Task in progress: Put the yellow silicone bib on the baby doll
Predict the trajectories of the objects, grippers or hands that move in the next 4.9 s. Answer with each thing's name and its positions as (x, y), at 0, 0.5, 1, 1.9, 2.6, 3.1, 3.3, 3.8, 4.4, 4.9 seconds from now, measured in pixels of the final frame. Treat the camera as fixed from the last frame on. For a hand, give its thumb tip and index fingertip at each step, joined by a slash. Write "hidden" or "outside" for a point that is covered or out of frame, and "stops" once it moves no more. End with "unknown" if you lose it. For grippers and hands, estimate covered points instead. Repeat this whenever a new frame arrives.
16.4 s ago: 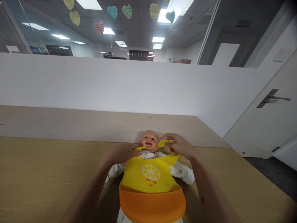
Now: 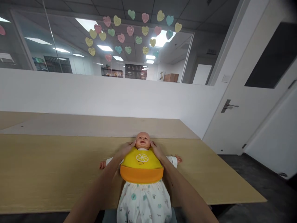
baby doll: (142, 170) outside outside outside outside outside outside outside outside outside
yellow silicone bib with orange pocket: (142, 165) outside outside outside outside outside outside outside outside outside
left hand: (139, 140)/(138, 147) (131, 185)/(131, 167) outside outside outside outside outside outside outside outside
right hand: (150, 141)/(147, 142) (169, 183)/(161, 168) unknown

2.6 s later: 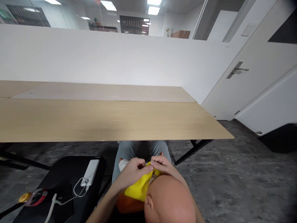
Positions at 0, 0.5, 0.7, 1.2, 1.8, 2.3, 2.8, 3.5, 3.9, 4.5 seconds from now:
baby doll: (148, 185) (149, 185) (149, 184) (149, 185) (150, 184) (149, 180) (147, 179) (145, 178) (144, 178) (147, 178)
yellow silicone bib with orange pocket: (136, 191) (136, 191) (137, 191) (137, 191) (137, 190) (136, 190) (133, 192) (131, 198) (129, 208) (129, 200)
left hand: (152, 168)/(143, 173) (147, 162)/(147, 170) (153, 169)/(148, 174) (146, 172)/(148, 174) (144, 172)/(147, 173) (143, 170)/(147, 165) (132, 185)/(135, 181) (134, 204)/(138, 190) (131, 195)/(125, 199) (142, 182)/(146, 177)

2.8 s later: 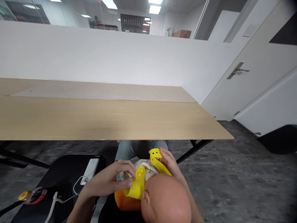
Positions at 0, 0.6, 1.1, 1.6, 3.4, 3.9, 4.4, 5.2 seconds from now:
baby doll: (147, 178) (145, 177) (144, 177) (147, 177) (148, 118) (147, 114) stops
yellow silicone bib with orange pocket: (134, 191) (131, 197) (129, 207) (130, 199) (155, 136) (153, 126) (153, 122) (149, 114)
left hand: (133, 184)/(135, 180) (134, 202)/(138, 189) (132, 194)/(125, 198) (142, 181)/(146, 176) unknown
right hand: (160, 148)/(154, 151) (161, 148)/(154, 146) (163, 147)/(159, 158) (162, 146)/(160, 157) (153, 105)/(155, 107) (151, 104)/(151, 106) (150, 101)/(150, 103) (159, 86)/(159, 91)

